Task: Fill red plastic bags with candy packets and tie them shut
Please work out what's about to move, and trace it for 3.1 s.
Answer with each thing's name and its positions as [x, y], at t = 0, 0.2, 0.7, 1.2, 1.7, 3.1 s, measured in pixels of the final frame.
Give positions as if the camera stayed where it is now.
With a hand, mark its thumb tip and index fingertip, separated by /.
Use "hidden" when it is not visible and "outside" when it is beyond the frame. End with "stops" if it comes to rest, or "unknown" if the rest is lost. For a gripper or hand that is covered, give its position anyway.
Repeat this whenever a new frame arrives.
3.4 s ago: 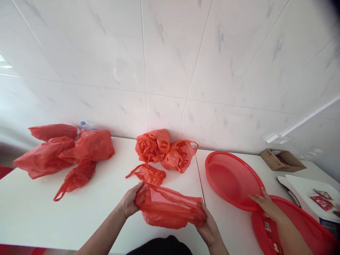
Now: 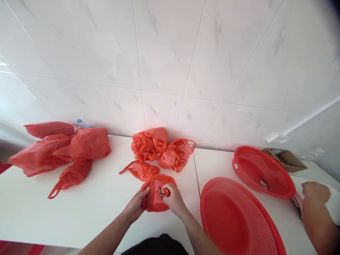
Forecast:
red plastic bag: [157, 194] [168, 196] [164, 194] [167, 200] [168, 206] [159, 219]
left hand: [152, 188]/[154, 185] [153, 188]/[156, 186] [153, 189]/[156, 183] [141, 179]/[145, 171] [144, 197]/[152, 188] [160, 198]/[157, 203]
right hand: [164, 194]/[162, 193] [163, 191]/[161, 184] [183, 192]/[184, 190] [199, 197]/[198, 196] [198, 186]/[195, 191] [171, 202]/[165, 191]

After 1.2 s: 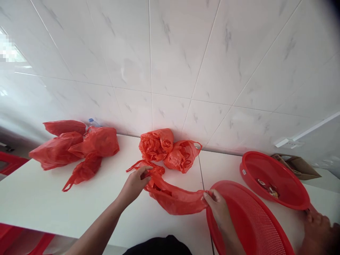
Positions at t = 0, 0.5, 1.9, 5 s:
red plastic bag: [175, 198] [179, 201] [168, 214] [89, 176]
red plastic bag: [150, 168] [150, 168] [150, 168] [166, 207]
left hand: [150, 177]/[153, 169] [155, 193]/[161, 185] [168, 196]/[165, 200] [157, 225]/[158, 227]
right hand: [206, 197]/[205, 197] [206, 186]/[203, 191] [179, 200]/[172, 189] [168, 199]/[168, 200]

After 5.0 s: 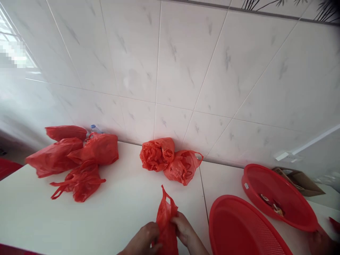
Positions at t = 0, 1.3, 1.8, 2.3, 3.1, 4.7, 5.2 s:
red plastic bag: [167, 223] [170, 217] [174, 218] [163, 218] [167, 216] [171, 220] [171, 219]
handful of candy packets: [273, 205] [273, 205] [273, 205] [273, 205] [273, 205] [227, 219] [226, 221]
left hand: [157, 246]/[157, 247] [156, 199]/[153, 204] [159, 229]/[156, 226] [146, 194]/[147, 200] [151, 197]/[154, 198] [156, 203]/[157, 204] [154, 202]/[157, 203]
right hand: [169, 215]/[169, 215] [176, 221]/[176, 216] unknown

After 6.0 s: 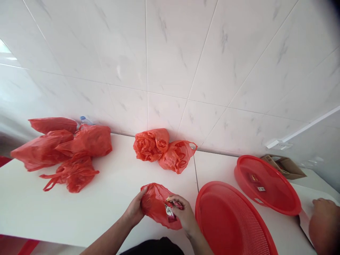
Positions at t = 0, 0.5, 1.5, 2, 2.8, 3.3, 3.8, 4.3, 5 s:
red plastic bag: [158, 205] [160, 203] [162, 192] [163, 199] [158, 222] [164, 213] [166, 215] [164, 214] [167, 219]
handful of candy packets: [173, 208] [164, 198] [167, 192] [165, 202] hidden hidden hidden hidden hidden
left hand: [150, 188]/[155, 190] [144, 192]/[149, 191] [140, 189]/[140, 178] [140, 192]/[141, 187] [162, 204]/[166, 198] [159, 197]/[159, 202] [164, 199]/[161, 203] [159, 204]/[158, 206] [158, 220]/[155, 222]
right hand: [174, 207]/[170, 201] [177, 207]/[180, 191] [185, 192]/[188, 198] [181, 187]/[183, 193] [164, 194]/[166, 209] [174, 199]/[161, 210] [174, 198]/[170, 193] [175, 196]/[171, 192] [178, 201]/[176, 196]

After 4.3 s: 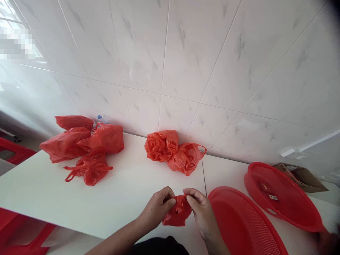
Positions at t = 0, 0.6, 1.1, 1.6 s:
red plastic bag: [178, 212] [179, 218] [158, 221] [116, 172]
left hand: [173, 202]/[172, 204] [173, 216]/[170, 218] [149, 226]/[153, 219] [112, 183]/[112, 174]
right hand: [188, 195]/[184, 192] [188, 202]/[186, 198] [168, 221]/[167, 223] [175, 229]/[174, 229]

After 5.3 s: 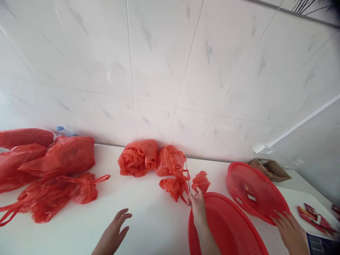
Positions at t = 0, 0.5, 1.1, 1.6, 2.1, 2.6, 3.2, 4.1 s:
red plastic bag: hidden [172, 188] [153, 204] [150, 237] [144, 223] [152, 226] [152, 220] [149, 229]
left hand: [125, 226]/[132, 217] [131, 250]/[141, 237] [144, 229]/[142, 202] [136, 225]/[135, 225] unknown

